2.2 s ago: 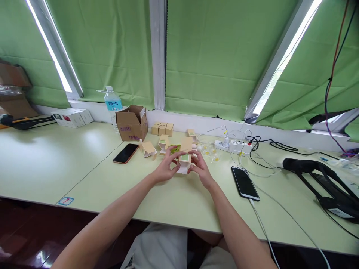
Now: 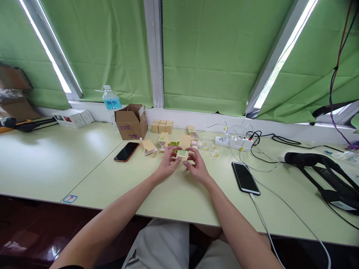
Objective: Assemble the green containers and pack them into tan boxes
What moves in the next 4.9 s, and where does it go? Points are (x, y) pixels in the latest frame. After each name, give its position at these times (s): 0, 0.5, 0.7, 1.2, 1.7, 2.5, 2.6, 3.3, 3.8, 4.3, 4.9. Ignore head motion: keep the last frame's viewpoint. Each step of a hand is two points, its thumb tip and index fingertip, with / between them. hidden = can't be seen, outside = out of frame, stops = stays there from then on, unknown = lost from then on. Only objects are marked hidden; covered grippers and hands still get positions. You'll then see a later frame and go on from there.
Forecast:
small tan cardboard box: (184, 148) (184, 148) (184, 147) (173, 161) (177, 167) stops
green plastic container: hidden hidden hidden hidden (170, 151) (173, 143) (173, 139) (175, 141) (179, 142) (185, 148) (185, 150)
small gold metal piece: hidden hidden hidden hidden hidden hidden hidden (194, 147) (190, 147) (187, 148) (187, 149)
left hand: (182, 157)/(181, 150) (183, 158)/(182, 152) (183, 158)/(180, 148) (171, 170)/(176, 156) (167, 156)/(174, 147) (177, 147)/(174, 140) (177, 144)/(172, 136) (179, 145)/(177, 135) (177, 143)/(179, 135) (183, 149)/(188, 144) (185, 152)/(189, 145)
right hand: (183, 161)/(186, 150) (185, 159)/(187, 150) (184, 159)/(186, 151) (190, 156)/(188, 160) (193, 159)/(189, 153) (189, 153)/(186, 154) (189, 153)/(186, 154) (198, 145)/(200, 145) (192, 146)/(194, 144) (190, 148)/(186, 149) (189, 149)/(187, 150)

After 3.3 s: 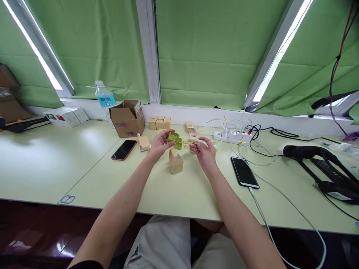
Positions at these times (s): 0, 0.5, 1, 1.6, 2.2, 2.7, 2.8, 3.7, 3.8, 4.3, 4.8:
green plastic container: (173, 137) (177, 138) (183, 145) (183, 146) (184, 146) (183, 144) (184, 144) (182, 144) (183, 145) (184, 144) (180, 138)
small gold metal piece: (193, 143) (188, 143) (185, 145) (185, 145) (185, 146) (184, 144) (184, 145) hidden hidden hidden hidden
left hand: (177, 142)/(174, 131) (175, 140)/(177, 132) (181, 145)/(187, 140) (183, 148)/(187, 142) (182, 147)/(186, 141) (180, 146)/(185, 139) (180, 147)/(186, 139) (179, 148)/(185, 141) (180, 148)/(185, 141) (181, 145)/(187, 140) (178, 141)/(182, 133)
right hand: (196, 141)/(198, 141) (191, 143)/(192, 141) (188, 145)/(184, 146) (187, 145)/(185, 147) (189, 148)/(186, 145) (186, 150)/(183, 144) (187, 150)/(183, 144) (186, 150)/(178, 146) (186, 150)/(178, 147) (187, 149)/(179, 144) (195, 145)/(194, 139)

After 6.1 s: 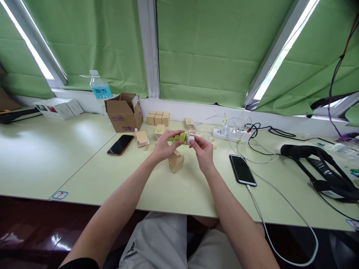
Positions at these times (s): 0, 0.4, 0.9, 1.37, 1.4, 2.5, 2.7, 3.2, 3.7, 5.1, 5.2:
small white rounded insert: (191, 140) (190, 141) (188, 142) (183, 138) (184, 139) (184, 140) (185, 142) (186, 141) (185, 142) (188, 142) (188, 143)
left hand: (183, 140)/(184, 132) (186, 142)/(188, 133) (188, 148)/(190, 134) (184, 141)/(185, 128) (185, 141)/(186, 130) (187, 143)/(191, 134) (183, 140)/(190, 135) (184, 141)/(191, 133) (185, 144)/(188, 133) (183, 147)/(188, 133) (183, 147)/(188, 133)
right hand: (189, 140)/(189, 136) (189, 139)/(188, 137) (186, 139)/(184, 140) (186, 146)/(187, 133) (186, 146)/(186, 134) (187, 146)/(184, 133) (187, 146)/(184, 134) (187, 145)/(186, 133) (187, 146)/(184, 134) (187, 141)/(184, 140) (187, 141)/(184, 142)

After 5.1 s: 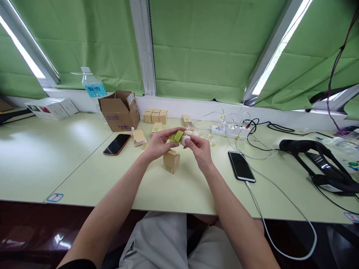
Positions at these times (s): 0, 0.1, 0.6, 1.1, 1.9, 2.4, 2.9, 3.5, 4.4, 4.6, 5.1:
right hand: (184, 139)/(181, 138) (184, 139)/(181, 140) (184, 138)/(182, 139) (184, 138)/(182, 136) (184, 138)/(181, 138) (184, 138)/(181, 138) (184, 138)/(181, 138) (185, 137)/(180, 138) (185, 137)/(180, 140) (191, 136)/(181, 138) (186, 137)/(183, 137)

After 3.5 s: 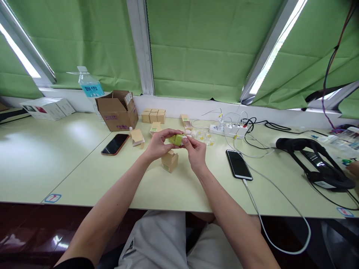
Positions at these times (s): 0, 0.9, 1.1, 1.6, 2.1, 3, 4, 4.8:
green plastic container: (178, 140) (178, 137) (176, 138) (177, 138) (167, 128) (176, 136) (179, 139) (184, 138)
small white rounded insert: (184, 140) (183, 139) (182, 139) (182, 138) (171, 128) (181, 136) hidden hidden
clear lid with yellow tab: hidden hidden hidden hidden (206, 142) (187, 138) (184, 141) hidden
left hand: (181, 147)/(181, 134) (181, 145)/(183, 131) (180, 145)/(180, 132) (180, 145)/(179, 132) (172, 135)/(167, 123) (178, 143)/(180, 129) (177, 139)/(181, 133) (177, 136)/(178, 126)
right hand: (183, 137)/(178, 137) (183, 136)/(178, 139) (189, 135)/(179, 138) (184, 136)/(181, 136) (206, 145)/(209, 139) (183, 143)/(185, 132) (180, 144)/(181, 134) (181, 143)/(185, 131)

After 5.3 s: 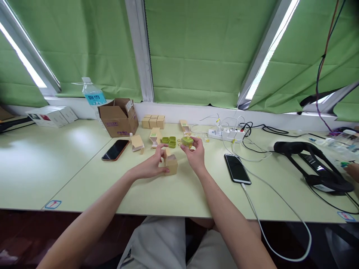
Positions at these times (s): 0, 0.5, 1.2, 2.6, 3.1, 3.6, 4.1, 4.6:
small tan cardboard box: (171, 164) (170, 155) (171, 159) (173, 162) stops
green plastic container: (187, 142) (194, 144) (186, 141) (176, 157) stops
left hand: (169, 170)/(170, 147) (167, 155)/(162, 141) (174, 158)/(172, 153) (167, 157)/(174, 149) stops
right hand: (181, 145)/(190, 138) (186, 143)/(196, 141) (180, 146)/(190, 141) (177, 163)/(174, 155) (177, 163)/(172, 156) (175, 160)/(172, 157) (177, 155)/(174, 155) (178, 155)/(176, 157)

